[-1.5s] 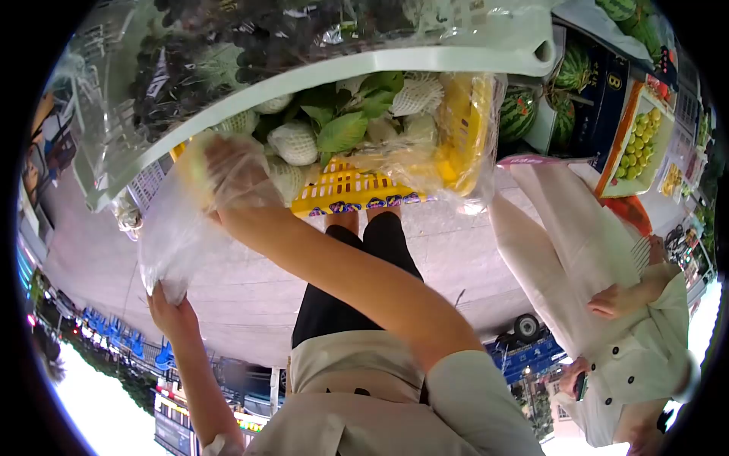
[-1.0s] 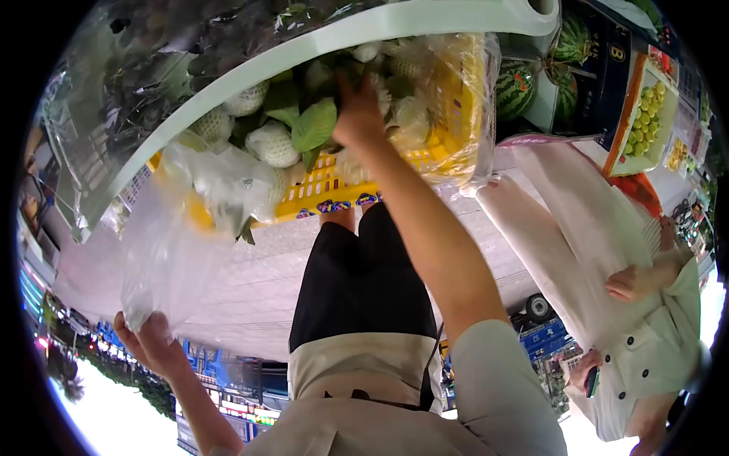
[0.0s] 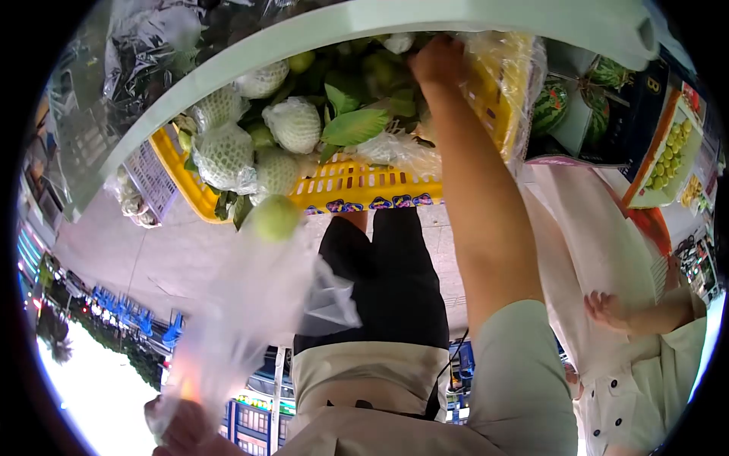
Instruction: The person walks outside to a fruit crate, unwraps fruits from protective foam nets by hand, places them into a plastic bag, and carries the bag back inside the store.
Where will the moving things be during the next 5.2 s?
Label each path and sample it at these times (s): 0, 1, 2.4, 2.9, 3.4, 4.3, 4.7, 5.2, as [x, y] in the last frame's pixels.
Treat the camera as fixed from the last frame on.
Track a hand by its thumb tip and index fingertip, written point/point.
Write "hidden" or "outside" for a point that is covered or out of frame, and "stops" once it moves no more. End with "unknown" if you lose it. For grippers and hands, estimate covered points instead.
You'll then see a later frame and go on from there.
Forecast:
clear plastic bag: [253, 306] [321, 269] hidden hidden hidden hidden hidden hidden
green guava: hidden [388, 178] [536, 257] [410, 230] [383, 250] [400, 222] [441, 247] [498, 227]
white foam net: hidden [398, 178] [528, 247] [414, 224] [412, 230] [402, 257] [407, 295] [383, 306]
left hand: outside/[195, 442] [346, 348]/[275, 231] [458, 326]/[457, 221] [438, 275]/[391, 179] [353, 214]/[405, 204] [362, 203]/[381, 185] [395, 207]/[406, 221] [345, 215]/[364, 219]
right hand: [411, 52]/[435, 35] [420, 205]/[422, 183] [548, 250]/[542, 223] [441, 248]/[433, 230] [463, 197]/[441, 206] [462, 233]/[483, 203] [416, 291]/[462, 208] [544, 253]/[471, 211]

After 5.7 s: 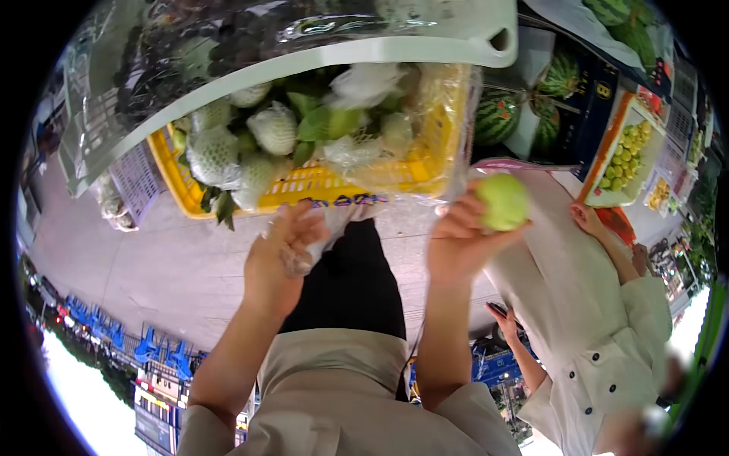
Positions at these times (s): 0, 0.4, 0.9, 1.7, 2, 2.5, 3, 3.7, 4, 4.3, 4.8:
clear plastic bag: [330, 228] [319, 246] [284, 287] [309, 256] [294, 269] [312, 243] [322, 239] [307, 242] [304, 240] [298, 241] [279, 239]
green guava: hidden hidden [305, 226] [295, 225] [298, 218] [303, 209] [320, 211] [299, 213] [292, 213] [283, 216] [273, 216]
green guava: [501, 202] [406, 260] [275, 245] [320, 218] hidden hidden hidden hidden hidden hidden hidden
white foam net: [367, 84] [395, 90] [395, 90] [318, 148] [310, 121] [301, 92] [338, 104] [372, 92] [380, 72] [355, 81] [368, 73]
left hand: [278, 210]/[307, 205] [317, 295]/[294, 239] [278, 394]/[236, 317] [295, 349]/[296, 303] [305, 332]/[314, 305] [310, 313]/[320, 293] [317, 313]/[328, 293] [310, 301]/[317, 283] [312, 305]/[320, 288] [306, 304]/[313, 287] [286, 297]/[292, 284]
right hand: [528, 227]/[484, 180] [453, 276]/[374, 235] [285, 292]/[285, 250] [344, 139]/[364, 121] [197, 202]/[210, 148] [350, 74]/[370, 71] [361, 140]/[367, 121] [348, 121]/[357, 109] [356, 92]/[363, 86] [306, 109]/[311, 90] [361, 77]/[369, 64]

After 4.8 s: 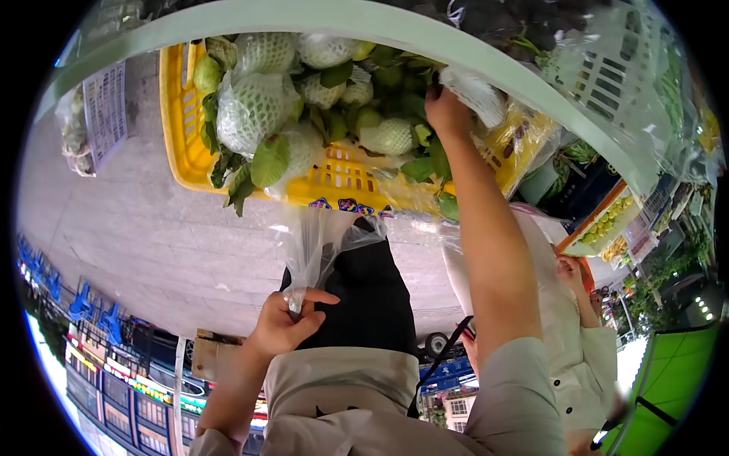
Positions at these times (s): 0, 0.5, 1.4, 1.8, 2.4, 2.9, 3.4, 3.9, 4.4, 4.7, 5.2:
clear plastic bag: [319, 245] [315, 243] [334, 243] [341, 243] [345, 255] hidden hidden hidden hidden hidden hidden
small green guava: hidden hidden hidden hidden [446, 157] [353, 268] [274, 261] [271, 250] [278, 227] [285, 212] [327, 219]
white foam net: hidden hidden hidden hidden [457, 157] [363, 276] [277, 264] [274, 253] [281, 230] [291, 216] [334, 229]
guava wrapped in foam net and plastic: hidden hidden hidden hidden [395, 133] [385, 153] [337, 176] [361, 168] [415, 162] [428, 134] [413, 91]
left hand: [320, 317]/[333, 303] [319, 315]/[332, 301] [338, 306]/[349, 293] [346, 307]/[356, 292] [367, 273]/[350, 203] [341, 294]/[367, 209] [219, 231]/[282, 217] [220, 225]/[280, 196] [223, 198]/[290, 175] [239, 193]/[293, 174] [258, 231]/[305, 190]
right hand: [432, 84]/[443, 74] [374, 91]/[408, 63] [377, 77]/[398, 60] [388, 92]/[400, 75] [457, 204]/[452, 191] [394, 283]/[394, 263] [429, 159]/[469, 134] [400, 167]/[375, 133] [471, 156]/[457, 131] [454, 143]/[447, 134] [332, 254]/[339, 199]

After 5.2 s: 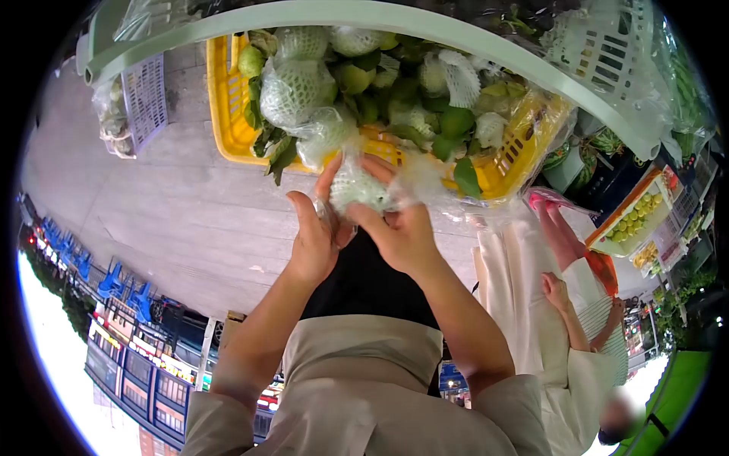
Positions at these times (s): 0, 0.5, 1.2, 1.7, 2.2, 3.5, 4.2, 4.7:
white foam net: [459, 78] [459, 78] [459, 78] [459, 78] [459, 78] [445, 64] stops
small green guava: [358, 190] [347, 214] [365, 226] [325, 204] [353, 214] [388, 113] hidden hidden
white foam net: [359, 188] [348, 207] [386, 217] [384, 198] hidden [373, 286] [512, 116] [490, 91]
green guava: hidden hidden hidden hidden hidden hidden [407, 158] [382, 190]
white foam net: hidden hidden hidden hidden hidden hidden [399, 152] [371, 185]
left hand: [292, 184]/[336, 157] [379, 228]/[362, 200] [338, 224]/[375, 214] [292, 204]/[357, 190] [299, 209]/[366, 222] [361, 263]/[364, 256] [373, 199]/[382, 179] [405, 204]/[395, 179]
right hand: [356, 208]/[364, 163] [375, 235]/[376, 207] [417, 213]/[410, 185] [419, 199]/[416, 189] [377, 247]/[376, 182] [413, 75]/[435, 66] [434, 185]/[429, 150] [410, 198]/[413, 169]

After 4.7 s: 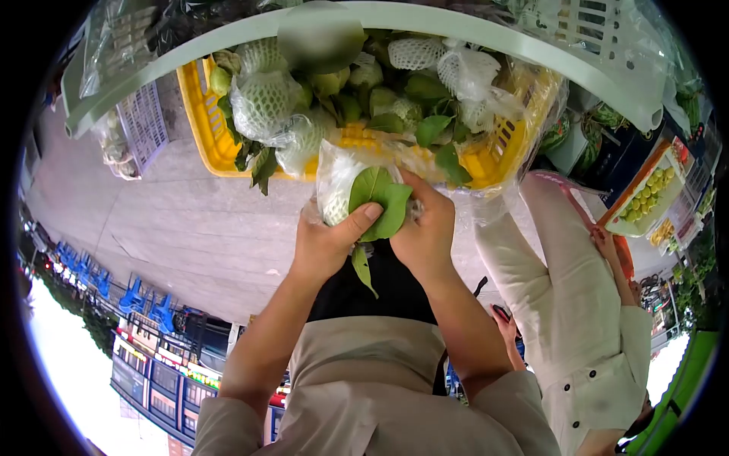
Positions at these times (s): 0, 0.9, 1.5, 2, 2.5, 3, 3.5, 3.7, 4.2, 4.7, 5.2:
clear plastic bag: hidden hidden hidden hidden [340, 211] [341, 236] [327, 218] [329, 218] [316, 213] [314, 213] [364, 224]
green guava: [351, 194] [346, 195] [324, 211] [351, 211] [426, 171] [311, 231] [292, 188] [293, 189] [293, 191] [293, 188] hidden
white foam net: [345, 188] [349, 186] [384, 196] [341, 175] [316, 147] [381, 82] [373, 84] [399, 99] [394, 85] stops
left hand: [374, 206]/[367, 181] [371, 218]/[359, 189] [275, 208]/[337, 182] [341, 226]/[363, 201] [260, 199]/[313, 175] [325, 327]/[305, 261] [329, 295]/[319, 240] [309, 283]/[308, 239] [311, 281]/[310, 240] [315, 281]/[318, 244] [359, 271]/[343, 197]
right hand: [380, 199]/[381, 168] [387, 189]/[381, 179] [404, 163]/[389, 161] [362, 259]/[363, 182] [463, 166]/[396, 166] [318, 256]/[322, 224] [373, 71]/[396, 45] [401, 98]/[407, 93] [406, 34]/[413, 35] [414, 24]/[419, 27] [471, 123]/[412, 112]

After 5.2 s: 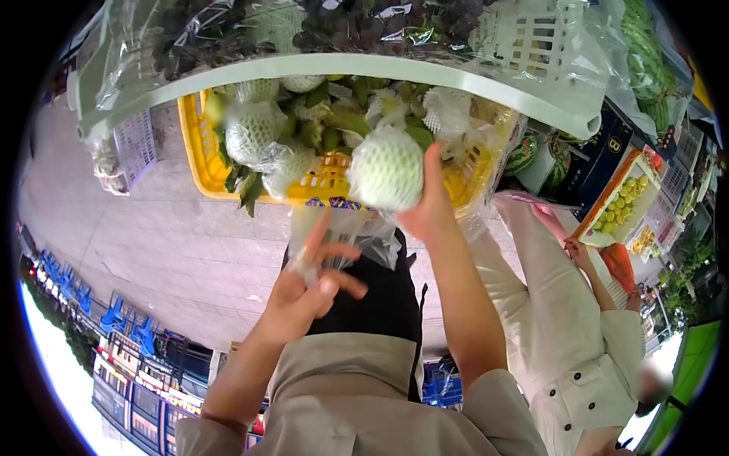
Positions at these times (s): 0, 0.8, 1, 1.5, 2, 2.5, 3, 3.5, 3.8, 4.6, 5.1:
clear plastic bag: [339, 237] hidden hidden hidden hidden hidden hidden hidden [329, 226] [273, 299] [301, 297]
green guava: hidden hidden hidden hidden hidden hidden hidden hidden hidden [239, 250] [256, 257]
large green guava: [387, 169] [344, 221] [329, 223] [319, 227] [323, 235] [314, 229] [316, 220] [397, 216] [455, 213] [232, 284] [257, 294]
white foam net: [387, 169] [344, 218] [329, 221] [319, 225] [330, 227] [364, 214] [363, 205] [324, 201] [371, 134] [346, 125] [346, 125]
left hand: [335, 275]/[322, 215] [345, 266]/[328, 199] [338, 262]/[324, 202] [319, 268]/[324, 197] [312, 259]/[336, 215] [293, 231]/[322, 190] [274, 201]/[328, 192] [265, 200]/[308, 190] [311, 240]/[301, 207] [234, 405]/[228, 385] [245, 435]/[259, 421]
right hand: [433, 149]/[383, 141] [370, 196]/[360, 201] [354, 204]/[348, 214] [329, 254]/[324, 209] [352, 203]/[347, 191] [386, 197]/[384, 182] [370, 255]/[375, 192] [483, 215]/[419, 182] [477, 213]/[422, 195] [317, 348]/[310, 306] [361, 114]/[370, 80]

